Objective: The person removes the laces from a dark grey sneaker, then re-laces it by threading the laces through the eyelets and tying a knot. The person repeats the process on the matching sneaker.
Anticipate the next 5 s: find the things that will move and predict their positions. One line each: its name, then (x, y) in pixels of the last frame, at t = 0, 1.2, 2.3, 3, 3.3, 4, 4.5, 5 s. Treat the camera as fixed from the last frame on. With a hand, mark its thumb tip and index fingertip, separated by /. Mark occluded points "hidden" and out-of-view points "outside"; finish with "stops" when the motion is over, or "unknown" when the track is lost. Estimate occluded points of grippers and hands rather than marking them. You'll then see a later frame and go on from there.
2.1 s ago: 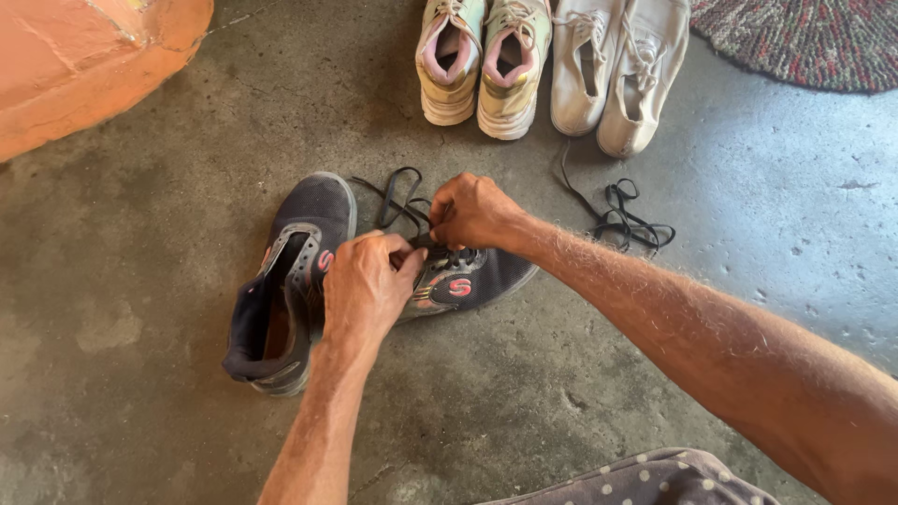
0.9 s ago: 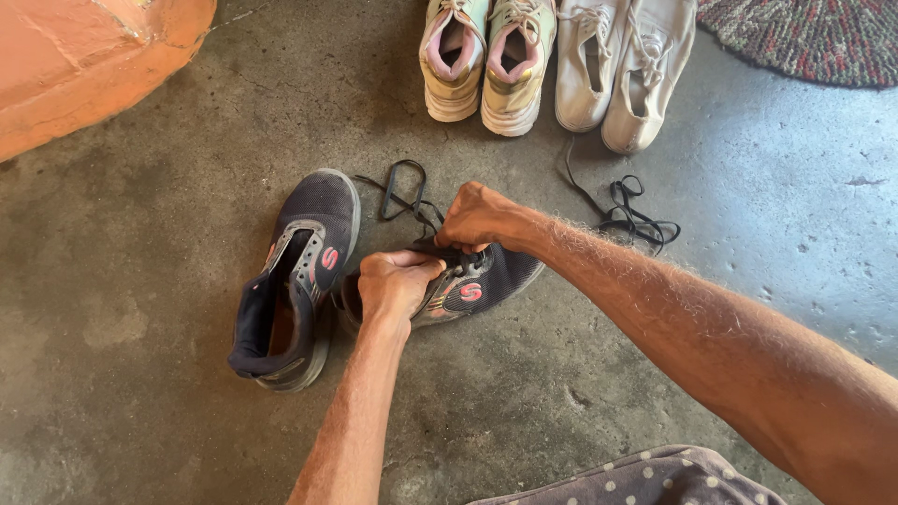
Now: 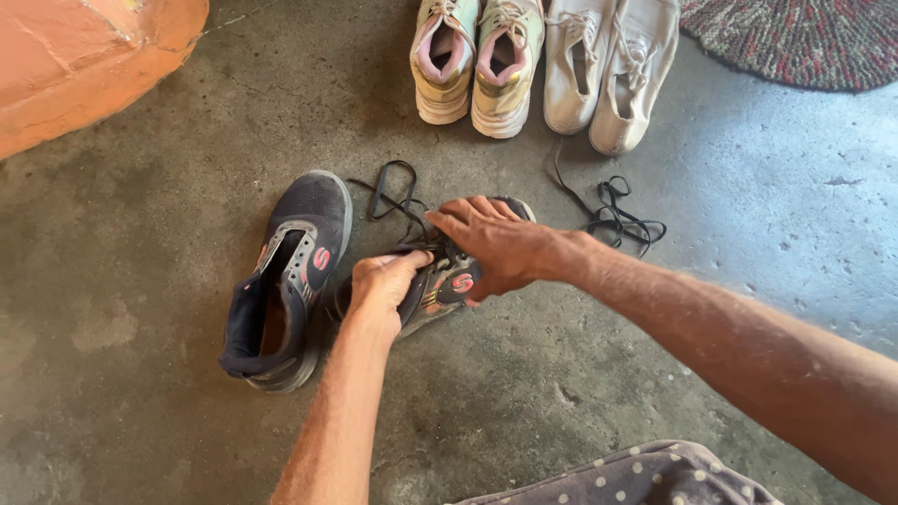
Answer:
dark grey sneaker with red S logo: (436, 281) (435, 289) (445, 293) (445, 295) (445, 300) (435, 263) (429, 258) (436, 254)
black shoelace: (410, 215) (402, 223) (417, 215) (422, 220) (422, 220) (402, 207) (402, 209) (434, 259)
left hand: (426, 257)/(427, 264) (417, 270)/(414, 272) (421, 296)/(417, 280) (419, 295)/(416, 281) (420, 291)/(413, 270) (418, 275)/(408, 262) (419, 263)/(409, 259) (420, 260)/(411, 260)
right hand: (480, 307)/(432, 213) (428, 267)/(420, 267) (436, 276)/(435, 284) (443, 273)/(433, 274) (435, 304)/(408, 270) (436, 251)/(438, 240) (439, 277)/(449, 260) (503, 311)/(512, 305)

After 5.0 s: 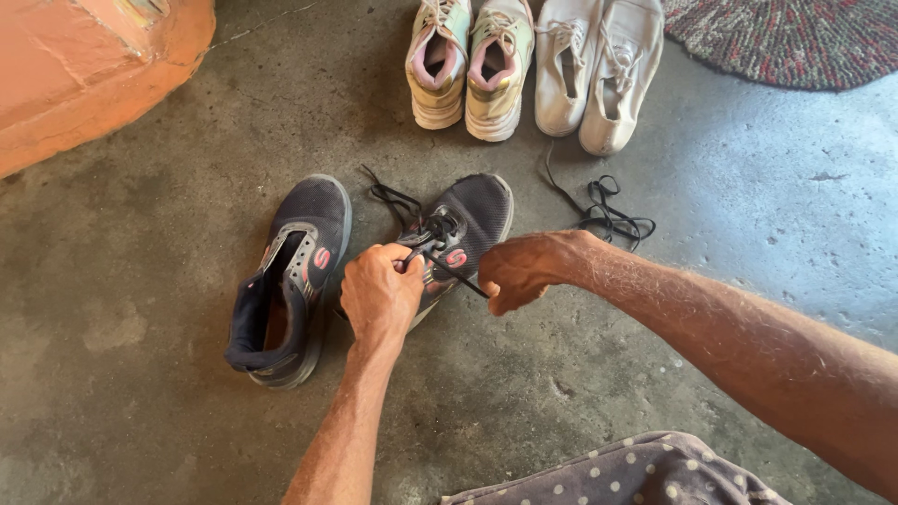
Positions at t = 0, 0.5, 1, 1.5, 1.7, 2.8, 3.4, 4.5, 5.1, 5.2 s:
dark grey sneaker with red S logo: (435, 252) (431, 249) (430, 249) (429, 252) (427, 251) (428, 251) (430, 252) (432, 258) (428, 266) (428, 271)
black shoelace: (434, 258) (415, 230) (438, 273) (467, 299) (453, 294) (451, 300) (457, 305) (456, 299) (460, 286) (462, 288)
left hand: (420, 259)/(411, 259) (422, 263)/(411, 256) (417, 262)/(402, 241) (419, 269)/(406, 241) (413, 265)/(395, 236) (415, 266)/(398, 237) (418, 265)/(400, 237) (423, 258)/(408, 240) (392, 238)/(386, 224) (407, 239)/(402, 225)
right hand: (501, 307)/(509, 302) (431, 263)/(442, 262) (501, 318)/(510, 317) (430, 274)/(438, 280) (511, 344)/(520, 345) (473, 324)/(494, 322) (502, 357)/(518, 356) (442, 270)/(443, 271) (444, 230)/(452, 229) (435, 229)/(443, 222)

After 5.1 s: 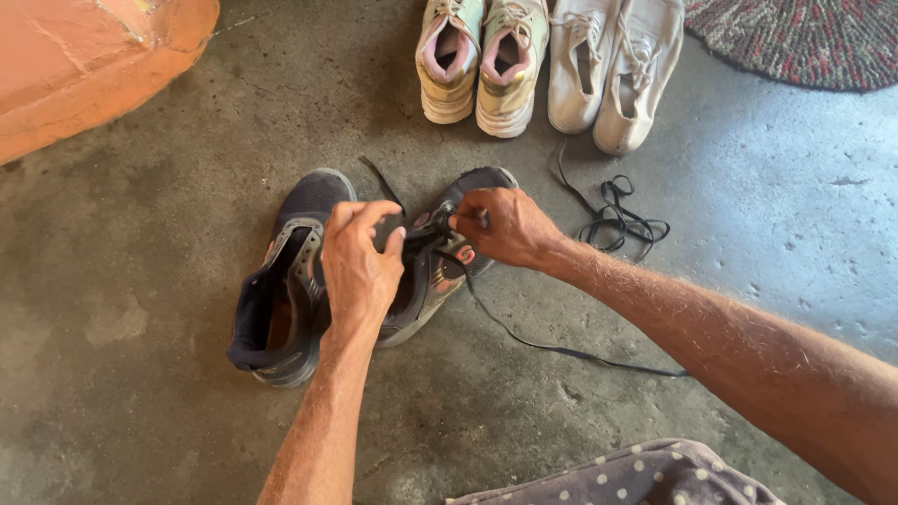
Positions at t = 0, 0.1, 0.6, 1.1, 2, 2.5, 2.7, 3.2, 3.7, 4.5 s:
dark grey sneaker with red S logo: (436, 262) (437, 268) (436, 263) (441, 267) (458, 261) stops
black shoelace: (469, 283) (471, 286) (469, 276) (481, 278) (489, 289) stops
left hand: (402, 233)/(396, 219) (416, 235)/(412, 220) (408, 237)/(413, 227) (404, 233)/(404, 222) (428, 240)/(426, 236) (428, 241)/(437, 228) (429, 242)/(444, 232) (434, 235)/(445, 235) (443, 245)/(446, 240) (451, 256)/(450, 247)
right hand: (454, 226)/(461, 225) (445, 225)/(453, 218) (445, 225)/(437, 221) (431, 217)/(432, 215) (475, 250)/(475, 246) (473, 251)/(472, 250) (474, 253)/(473, 252) (474, 255)/(474, 252) (475, 258)/(475, 254) (467, 255)/(466, 247)

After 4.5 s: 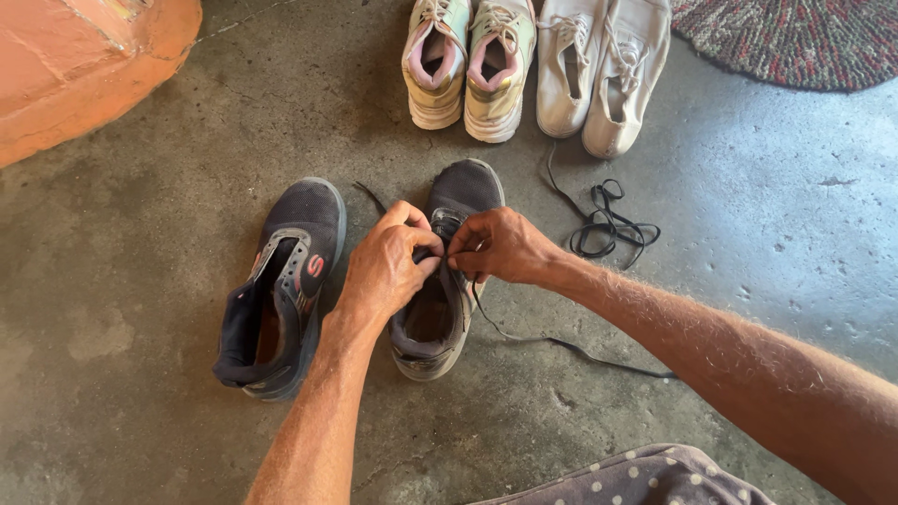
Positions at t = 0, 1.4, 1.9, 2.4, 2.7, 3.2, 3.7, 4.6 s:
black shoelace: (477, 297) (499, 278) (528, 283) (466, 254) (445, 246) (450, 246) (457, 249) (515, 260)
left hand: (438, 265)/(437, 255) (435, 261)/(436, 251) (438, 260)/(435, 249) (428, 255)/(419, 236) (425, 261)/(416, 238) stops
right hand: (454, 263)/(454, 255) (458, 261)/(462, 263) (458, 261)/(457, 253) (471, 228)/(471, 233) (453, 249)/(465, 246) (473, 249)/(470, 251) (458, 237)/(468, 239) (453, 246)/(459, 254)

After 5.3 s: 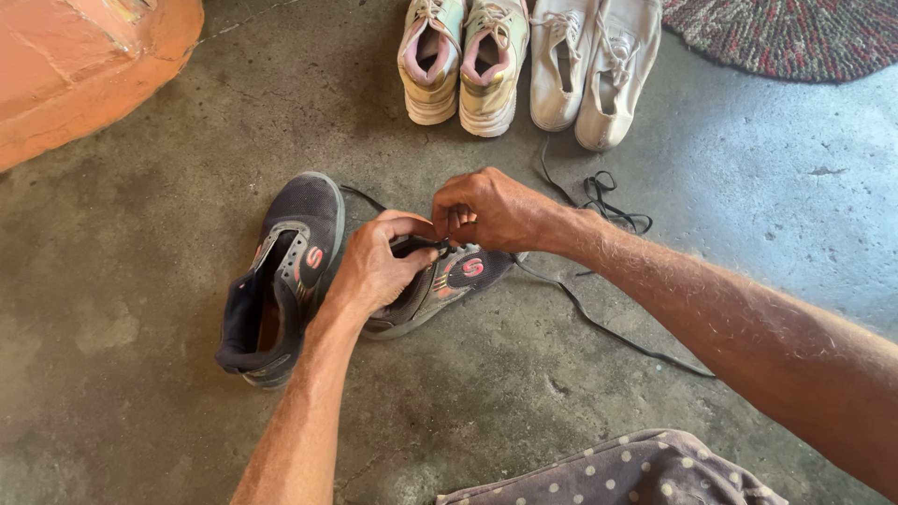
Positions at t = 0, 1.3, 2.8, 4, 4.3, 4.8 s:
dark grey sneaker with red S logo: (439, 278) (450, 262) (460, 279) stops
black shoelace: (519, 267) (428, 171) (423, 162) (417, 194) (440, 199) (439, 214)
left hand: (434, 256)/(432, 237) (432, 218)/(427, 212) (397, 179)/(390, 174) (396, 120)/(388, 117) (388, 181)/(398, 143) (410, 191)/(411, 151)
right hand: (450, 237)/(444, 231) (458, 113)/(441, 107) (505, 166)/(507, 177) (419, 226)/(424, 239) (420, 197)/(427, 222) (422, 176)/(422, 207)

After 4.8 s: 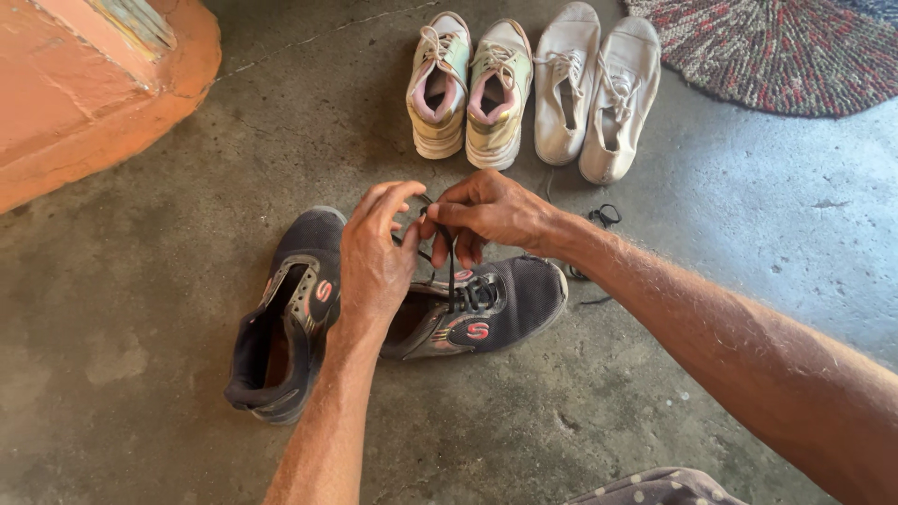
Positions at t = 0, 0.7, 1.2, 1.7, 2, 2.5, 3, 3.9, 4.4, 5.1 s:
black shoelace: (448, 245) (432, 231) (437, 227) (439, 227) (450, 224) (445, 229) (440, 210) (427, 246) (422, 237) (446, 231)
left hand: (419, 223)/(420, 186) (418, 221)/(427, 198) (427, 188)/(431, 173) (427, 181)/(429, 163) (424, 206)/(426, 187) (440, 212)/(440, 203) (437, 236)/(445, 223) (416, 222)/(425, 205) (408, 210)/(413, 190) (434, 284)/(438, 264)
right hand: (431, 210)/(430, 239) (439, 188)/(434, 231) (446, 204)/(440, 191) (440, 205)/(442, 210) (440, 190)/(444, 201) (443, 187)/(451, 192) (449, 142)/(451, 155) (475, 170)/(473, 157) (432, 249)/(438, 260) (453, 263)/(448, 257)

